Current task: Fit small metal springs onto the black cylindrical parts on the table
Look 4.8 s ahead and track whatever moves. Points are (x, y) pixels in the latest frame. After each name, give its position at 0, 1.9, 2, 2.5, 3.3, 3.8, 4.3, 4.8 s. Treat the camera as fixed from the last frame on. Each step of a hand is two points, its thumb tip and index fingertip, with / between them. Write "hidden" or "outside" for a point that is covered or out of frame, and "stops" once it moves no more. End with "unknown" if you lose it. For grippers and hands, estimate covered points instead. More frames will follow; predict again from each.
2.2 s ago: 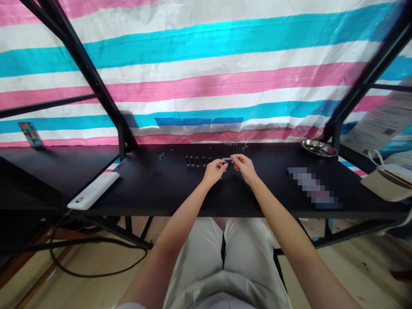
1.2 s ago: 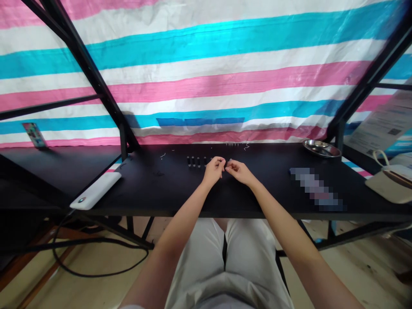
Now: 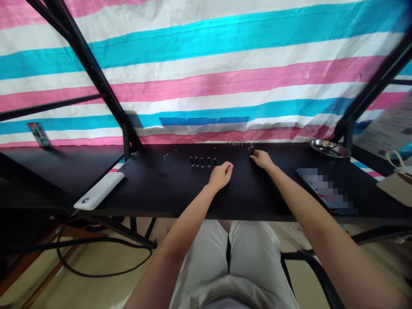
small black cylindrical part: (215, 160) (214, 159) (214, 159) (222, 159) (233, 162) stops
left hand: (232, 168)/(234, 169) (216, 162)/(212, 153) (216, 163)/(212, 154) (225, 164)/(223, 166) (231, 163)/(229, 162) (228, 162)/(228, 167) (221, 158)/(222, 169) (228, 165)/(229, 164)
right hand: (251, 157)/(252, 158) (258, 163)/(258, 164) (252, 161)/(252, 162) (236, 167)/(234, 168) (239, 162)/(239, 166) (238, 162)/(238, 168) (235, 165)/(233, 163) (236, 167)/(233, 165)

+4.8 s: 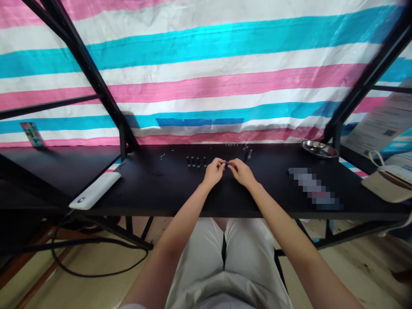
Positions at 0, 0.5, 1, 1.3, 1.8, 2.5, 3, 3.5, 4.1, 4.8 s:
small black cylindrical part: (227, 163) (232, 162) (248, 156) stops
small black cylindrical part: (205, 161) (205, 161) (205, 161) (205, 161) (205, 161) (205, 161) (204, 160) (220, 161) (225, 161) (225, 160)
left hand: (223, 164)/(224, 164) (223, 166)/(225, 164) (224, 170)/(227, 167) (224, 170)/(227, 168) (224, 170)/(227, 168) (218, 164)/(218, 158) (212, 163)/(205, 155) (216, 157)/(218, 159) (222, 159)/(223, 159) (216, 156)/(218, 158)
right hand: (231, 166)/(228, 164) (232, 166)/(232, 166) (246, 159)/(247, 161) (247, 159)/(248, 160) (247, 160)/(248, 159) (248, 162)/(249, 161) (251, 161)/(254, 157) (237, 161)/(236, 159) (231, 163)/(229, 164) (232, 164)/(231, 163)

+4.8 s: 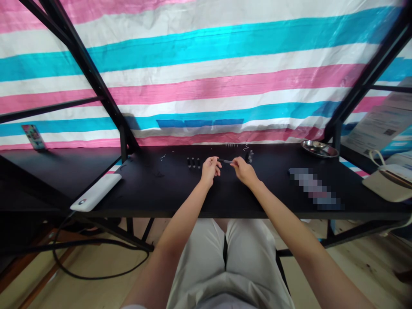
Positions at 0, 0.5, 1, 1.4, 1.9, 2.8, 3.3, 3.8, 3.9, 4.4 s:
small black cylindrical part: (225, 160) (227, 162) (229, 167) (245, 158) (249, 159) stops
small black cylindrical part: (198, 162) (198, 162) (198, 162) (198, 162) (198, 162) (198, 162) (198, 162) (205, 162) (209, 161) (227, 162)
left hand: (217, 157)/(218, 159) (227, 162)/(225, 163) (230, 168)/(227, 168) (230, 170)/(227, 167) (228, 172)/(229, 170) (218, 164)/(215, 155) (209, 161)/(196, 155) (211, 159)/(210, 159) (213, 158)/(213, 159) (222, 162)/(224, 160)
right hand: (232, 164)/(232, 164) (233, 165)/(232, 164) (229, 171)/(226, 171) (241, 162)/(243, 164) (246, 162)/(248, 164) (248, 164)/(251, 164) (248, 167)/(253, 167) (246, 166)/(251, 173) (241, 165)/(246, 173) (231, 164)/(231, 169)

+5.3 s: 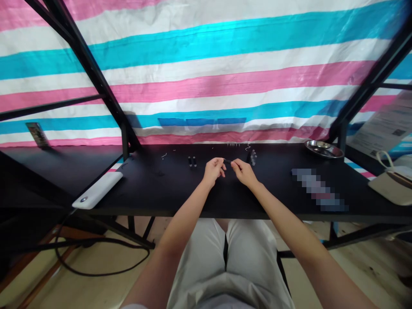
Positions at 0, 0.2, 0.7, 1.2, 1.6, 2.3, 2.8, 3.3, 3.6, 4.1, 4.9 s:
small black cylindrical part: (227, 160) (227, 161) (226, 160) (232, 162) (231, 166) (251, 163) (255, 163) stops
small black cylindrical part: (194, 161) (194, 161) (194, 161) (194, 161) (194, 161) (194, 161) (194, 161) (195, 161) (195, 160) (225, 169) (223, 172)
left hand: (224, 158)/(225, 162) (223, 157)/(223, 164) (219, 156)/(218, 163) (224, 160)/(221, 162) (228, 163)/(226, 165) (226, 165)/(225, 167) (226, 166)/(225, 168) (197, 161)/(195, 156) (200, 161)/(200, 162) (221, 166)/(222, 165) (219, 167)/(220, 168)
right hand: (233, 164)/(232, 169) (232, 166)/(230, 167) (234, 165)/(230, 160) (234, 167)/(232, 165) (233, 168)/(232, 169) (249, 166)/(250, 167) (250, 167)/(256, 168) (252, 163)/(259, 170) (244, 160)/(247, 170) (234, 167)/(230, 175) (228, 174)/(225, 173)

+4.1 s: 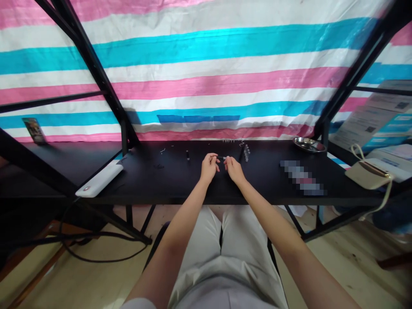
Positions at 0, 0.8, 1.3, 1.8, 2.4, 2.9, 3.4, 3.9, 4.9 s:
small black cylindrical part: (220, 159) (219, 161) (227, 159) (227, 161) (245, 156) stops
small black cylindrical part: (188, 155) (188, 155) (188, 155) (188, 155) (188, 155) (188, 155) (188, 155) (196, 156) (215, 158)
left hand: (216, 157)/(218, 156) (214, 157)/(215, 159) (216, 158)/(216, 159) (219, 162)/(221, 161) (222, 164)/(225, 166) (222, 165)/(225, 167) (221, 162)/(222, 162) unknown
right hand: (228, 157)/(225, 165) (223, 164)/(220, 163) (227, 164)/(225, 163) (227, 163)/(227, 164) (242, 158)/(243, 161) (241, 159)/(243, 160) (244, 161)/(248, 163) (246, 157)/(255, 158) (217, 160)/(216, 160)

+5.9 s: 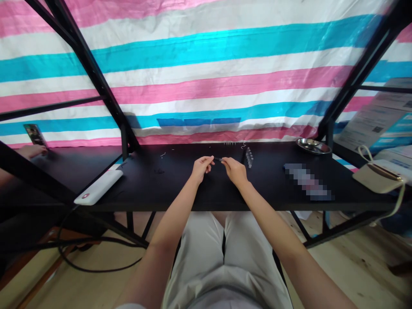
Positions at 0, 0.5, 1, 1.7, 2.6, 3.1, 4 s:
small black cylindrical part: (218, 160) (218, 160) (219, 164) (234, 165) (247, 167) (250, 167) (251, 168)
left hand: (213, 157)/(213, 162) (213, 157)/(212, 162) (218, 163)/(216, 162) (216, 162)/(215, 163) (216, 163)/(215, 164) (217, 163)/(216, 164) (232, 178)/(235, 169)
right hand: (224, 163)/(221, 160) (223, 164)/(221, 160) (222, 166)/(219, 164) (233, 167)/(234, 169) (241, 168)/(245, 172) (245, 168)/(249, 172) (246, 170)/(251, 170)

